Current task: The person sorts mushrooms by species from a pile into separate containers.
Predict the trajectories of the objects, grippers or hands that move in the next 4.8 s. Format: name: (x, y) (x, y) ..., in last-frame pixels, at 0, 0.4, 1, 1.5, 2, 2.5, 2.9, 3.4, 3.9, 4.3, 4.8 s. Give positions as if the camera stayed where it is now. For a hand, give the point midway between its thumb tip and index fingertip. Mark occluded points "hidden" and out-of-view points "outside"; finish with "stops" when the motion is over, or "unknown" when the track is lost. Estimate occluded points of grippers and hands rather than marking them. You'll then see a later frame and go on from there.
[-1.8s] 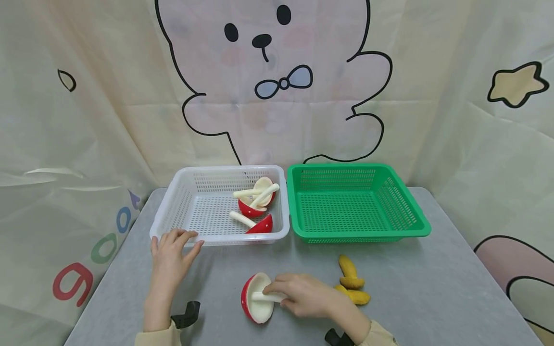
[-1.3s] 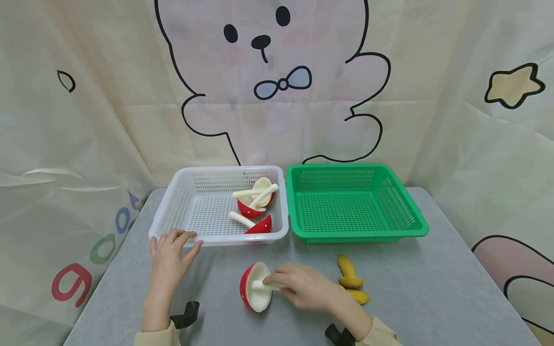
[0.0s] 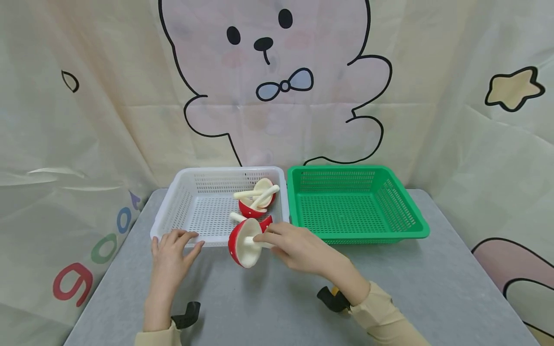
red-capped toy mushroom with white stem: (248, 242) (233, 224) (222, 209) (218, 209) (215, 218) stops
left hand: (202, 243) (202, 242) (202, 243) (202, 242) (201, 242) (201, 243) (202, 242) (204, 242) (216, 239) (237, 241) (284, 254)
right hand: (268, 249) (252, 228) (236, 213) (230, 212) (224, 218) (231, 215) (242, 216) (254, 221) (281, 224) (310, 228) (343, 234)

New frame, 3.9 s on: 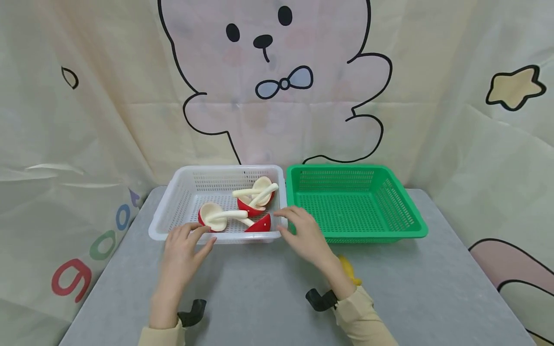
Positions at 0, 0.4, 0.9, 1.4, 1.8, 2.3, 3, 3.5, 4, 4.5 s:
yellow toy mushroom: (351, 296) (351, 296) (351, 296) (351, 296) (351, 296) (351, 296) (354, 293) (354, 293) (356, 281) (356, 268)
left hand: (214, 237) (236, 239) (283, 253) (325, 275) (342, 285) (356, 301) (357, 308) (356, 308) (358, 296) (357, 282)
right hand: (279, 222) (309, 226) (341, 233) (365, 233) (380, 233) (393, 234) stops

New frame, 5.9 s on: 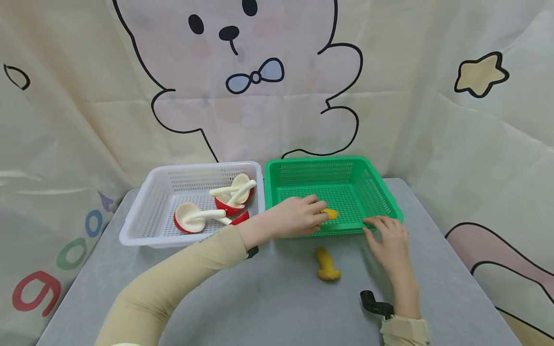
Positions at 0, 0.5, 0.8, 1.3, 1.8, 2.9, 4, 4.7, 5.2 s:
yellow toy mushroom: (323, 214) (322, 211) (316, 210) (301, 220) stops
left hand: (325, 224) (321, 216) (318, 213) (315, 210) (319, 214) (340, 257) (334, 268) stops

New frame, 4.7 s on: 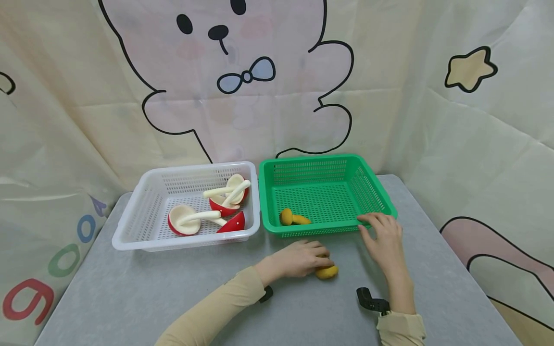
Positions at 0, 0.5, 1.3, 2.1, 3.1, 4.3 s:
yellow toy mushroom: (324, 265) (325, 263) (327, 254) (321, 228) (319, 211) (314, 191)
left hand: (332, 268) (334, 266) (334, 256) (327, 229) (322, 211) (313, 203)

